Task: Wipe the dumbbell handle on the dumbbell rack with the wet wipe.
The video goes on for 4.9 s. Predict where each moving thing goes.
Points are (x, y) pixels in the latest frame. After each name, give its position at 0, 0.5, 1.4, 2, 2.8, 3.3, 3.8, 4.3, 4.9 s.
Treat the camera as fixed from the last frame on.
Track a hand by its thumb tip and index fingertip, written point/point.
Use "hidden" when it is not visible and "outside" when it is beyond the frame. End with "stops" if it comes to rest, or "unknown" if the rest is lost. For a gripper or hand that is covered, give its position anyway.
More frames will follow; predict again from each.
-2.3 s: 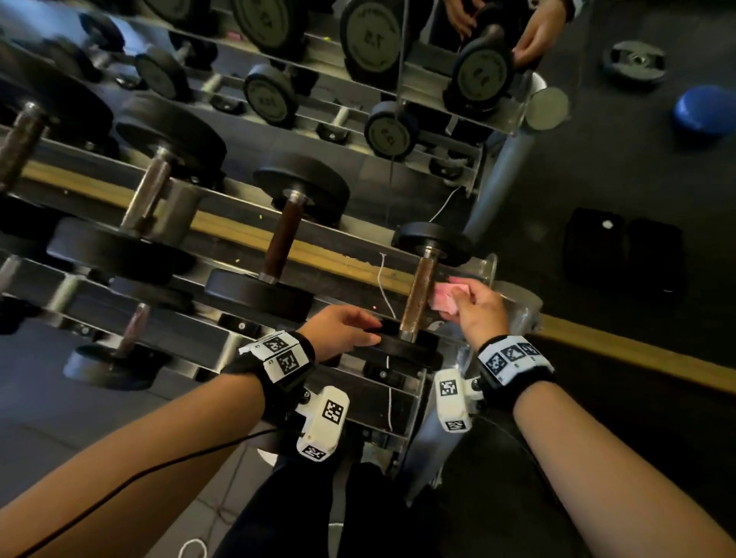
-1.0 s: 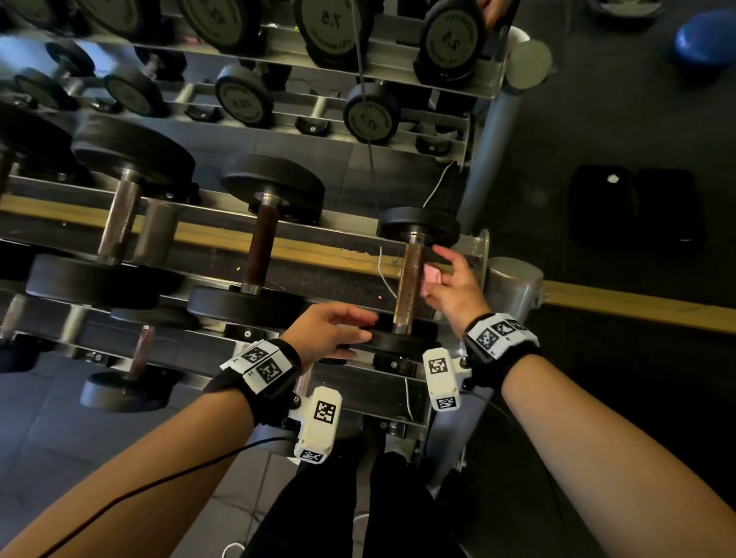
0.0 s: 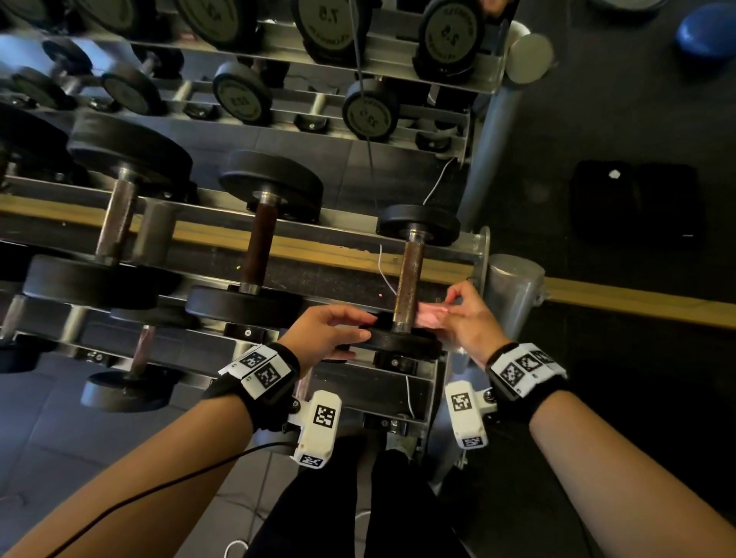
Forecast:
pink wet wipe: (430, 314) (429, 318) (430, 307) (422, 301) (425, 282) (429, 272) (439, 253) (412, 294) (339, 410)
left hand: (365, 336)/(372, 323) (366, 336)/(373, 323) (366, 337)/(372, 322) (365, 337)/(371, 323) (366, 338)/(369, 321) (366, 338)/(369, 323) (368, 338)/(371, 324) (368, 340)/(371, 329) (239, 406)/(244, 406)
right hand: (432, 312)/(441, 300) (435, 313)/(438, 302) (433, 303)/(438, 291) (426, 298)/(432, 287) (426, 283)/(438, 274) (435, 275)/(443, 279) (448, 258)/(450, 262) (420, 309)/(430, 313) (365, 406)/(362, 400)

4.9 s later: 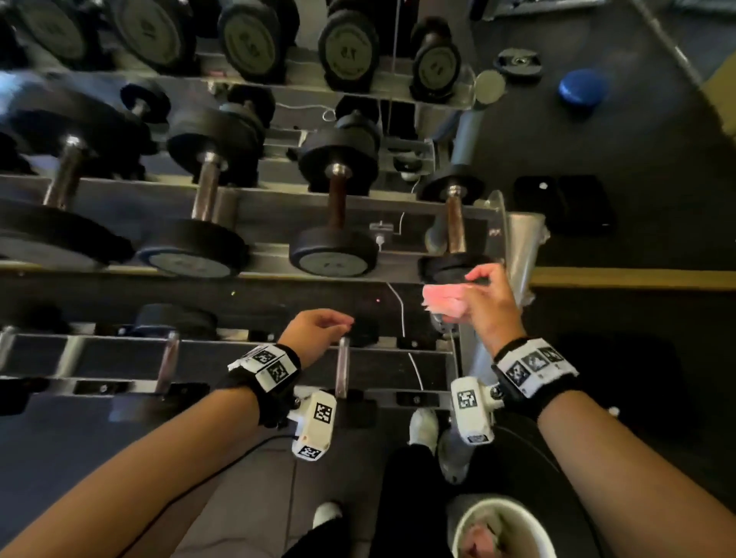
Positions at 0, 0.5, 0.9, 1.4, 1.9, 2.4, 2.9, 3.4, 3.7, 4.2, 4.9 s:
pink wet wipe: (445, 300) (381, 391) (370, 379) (349, 364) (354, 365) (347, 364) (334, 360) (334, 360) (331, 383) (329, 392) (334, 360)
left hand: (345, 333)/(353, 328) (307, 409)/(311, 400) (324, 408)/(314, 396) (325, 406)/(308, 392) (323, 405)/(311, 395) (323, 405)/(308, 395) (324, 405)/(308, 396) (323, 406)/(309, 396) (323, 405)/(308, 395) stops
right hand: (464, 295)/(469, 280) (375, 394)/(378, 385) (363, 377)/(365, 374) (347, 370)/(342, 359) (351, 368)/(346, 360) (352, 359)/(340, 356) (348, 366)/(329, 361) (347, 366)/(330, 363) (344, 393)/(330, 392) (345, 390)/(323, 394) (351, 374)/(334, 366)

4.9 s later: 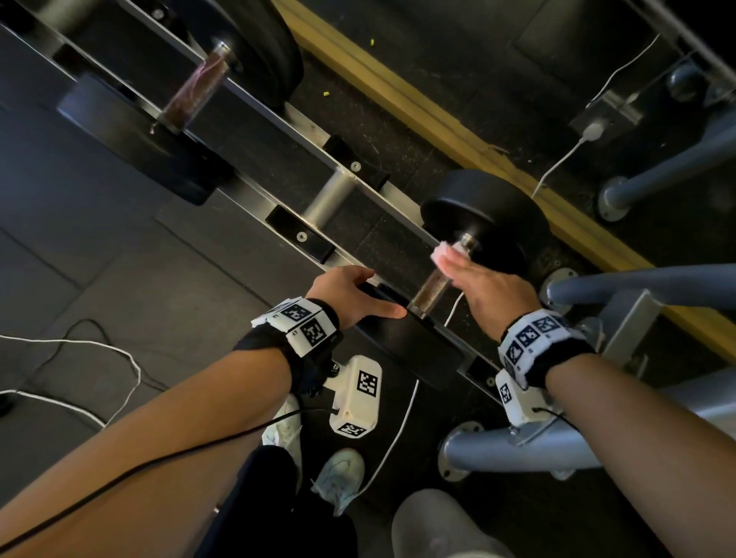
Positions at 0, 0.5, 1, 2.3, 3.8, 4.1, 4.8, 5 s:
pink wet wipe: (446, 254) (434, 272) (428, 292) (458, 294) (452, 302) (434, 295) (444, 318) (452, 301)
right hand: (459, 293)/(440, 264) (462, 303)/(430, 271) (448, 318)/(416, 294) (458, 296)/(466, 283) (455, 317)/(451, 288) (441, 305)/(432, 288) (453, 329)/(440, 309) (465, 314)/(450, 290)

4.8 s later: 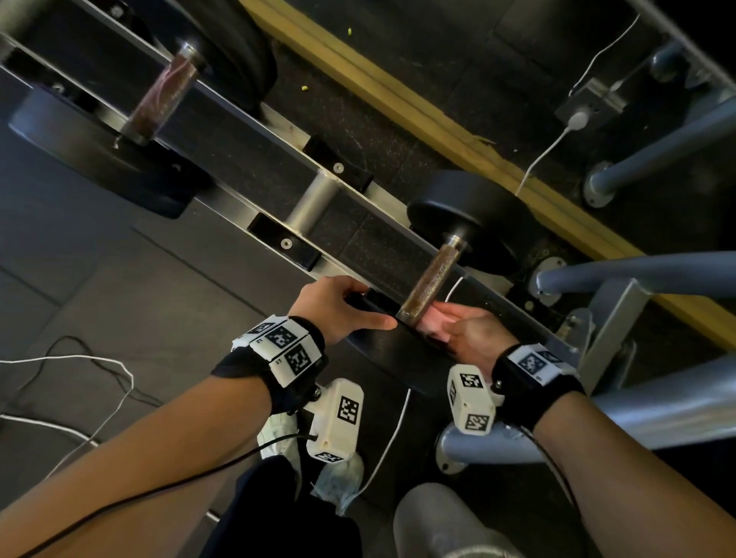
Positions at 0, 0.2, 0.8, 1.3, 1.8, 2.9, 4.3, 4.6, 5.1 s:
pink wet wipe: (436, 322) (444, 307) (429, 267) (430, 252) (415, 270) (95, 22) (64, 30) (47, 35) (46, 14)
left hand: (391, 317)/(369, 286) (389, 320)/(369, 287) (391, 321)/(369, 286) (391, 320)/(369, 286) (391, 319)/(369, 286) outside/(11, 57) (40, 11)/outside (20, 9)/(15, 1) outside
right hand: (446, 333)/(432, 313) (458, 319)/(441, 296) (439, 278)/(418, 256) (454, 283)/(412, 249) (443, 311)/(406, 272) (63, 29)/(78, 16) (89, 19)/(84, 22) (69, 22)/(71, 26) outside

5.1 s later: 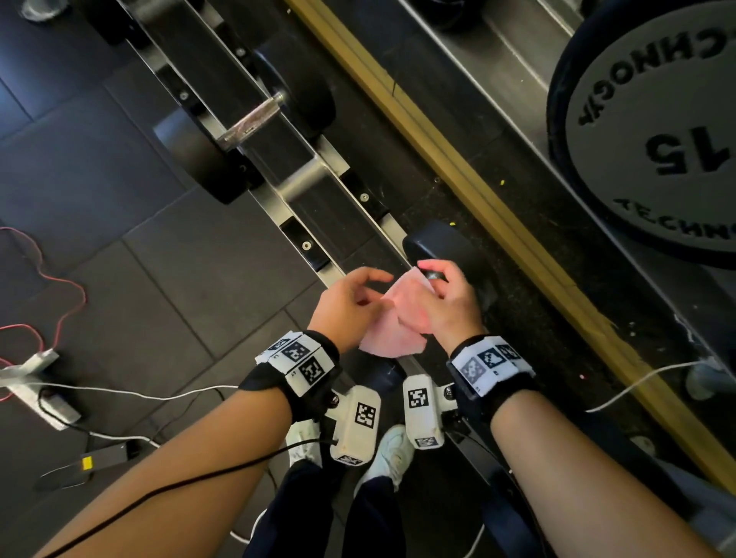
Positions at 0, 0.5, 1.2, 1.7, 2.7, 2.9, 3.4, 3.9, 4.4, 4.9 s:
pink wet wipe: (400, 313) (399, 292) (392, 318) (398, 275) (382, 311) (381, 313) (384, 311) (377, 312) (384, 305) (447, 326)
left hand: (388, 300)/(393, 279) (386, 293)/(393, 276) (382, 312)/(381, 309) (365, 329)/(342, 288) (366, 333)/(350, 303) stops
right hand: (409, 282)/(419, 266) (405, 305)/(428, 265) (400, 316)/(403, 310) (416, 283)/(397, 267) (397, 340)/(366, 315) (389, 322)/(365, 308) (406, 331)/(368, 317) (394, 331)/(366, 319) (403, 330)/(372, 311) (463, 328)/(460, 314)

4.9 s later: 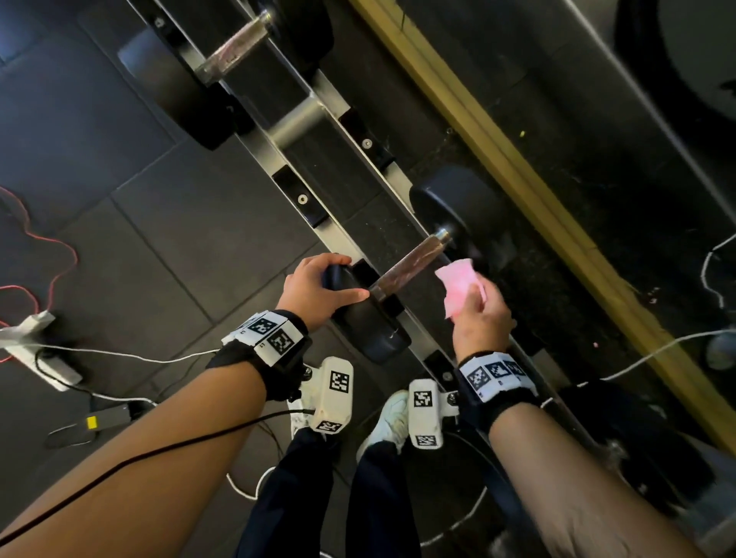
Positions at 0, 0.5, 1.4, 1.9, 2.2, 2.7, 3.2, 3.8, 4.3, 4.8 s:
pink wet wipe: (458, 285) (433, 261) (395, 289) (433, 259) (397, 291) (406, 280) (427, 279) (425, 287) (422, 285) (417, 292)
right hand: (476, 288)/(473, 272) (428, 260)/(421, 250) (394, 300)/(382, 290) (421, 272)/(411, 256) (394, 301)/(383, 295) (397, 288)/(386, 286) (434, 273)/(434, 258) (435, 279)/(428, 265) (421, 293)/(427, 266) (418, 310)/(428, 275)

